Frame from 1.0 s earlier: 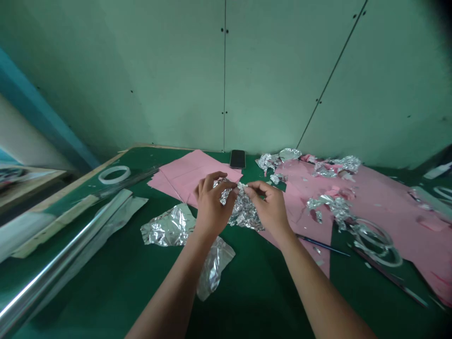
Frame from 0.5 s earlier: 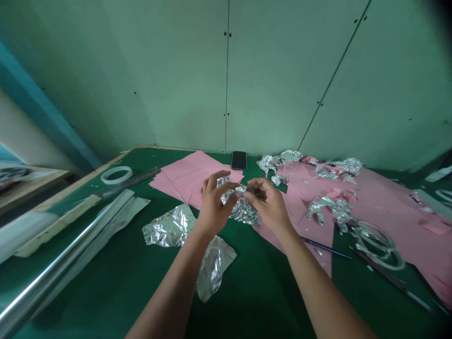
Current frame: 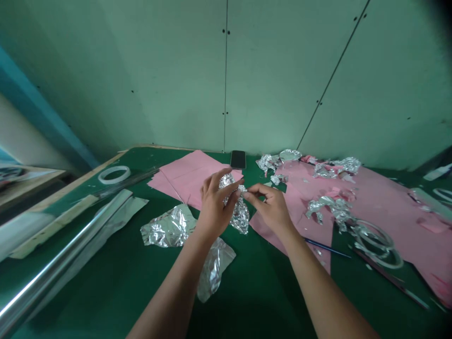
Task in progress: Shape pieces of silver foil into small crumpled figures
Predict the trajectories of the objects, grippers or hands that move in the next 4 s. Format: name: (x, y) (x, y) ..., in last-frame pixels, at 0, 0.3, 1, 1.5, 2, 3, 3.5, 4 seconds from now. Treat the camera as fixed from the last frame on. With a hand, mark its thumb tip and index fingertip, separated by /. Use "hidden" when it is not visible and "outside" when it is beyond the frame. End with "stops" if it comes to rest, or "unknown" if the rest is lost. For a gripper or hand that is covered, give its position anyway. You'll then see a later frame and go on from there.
crumpled silver foil piece: (237, 207) (241, 216) (239, 221) (238, 223) (242, 217) (238, 218) stops
left hand: (237, 191)/(245, 182) (238, 194)/(238, 179) (243, 201)/(243, 200) (242, 199)/(243, 199) (243, 198)/(242, 203) (240, 195)/(245, 193) (242, 196)/(243, 190) (238, 195)/(241, 190)
right hand: (245, 192)/(246, 197) (249, 190)/(248, 198) (248, 199)/(240, 191) (245, 195)/(240, 192) (250, 189)/(245, 197) (243, 197)/(240, 187) (247, 194)/(241, 189) (249, 195)/(243, 194)

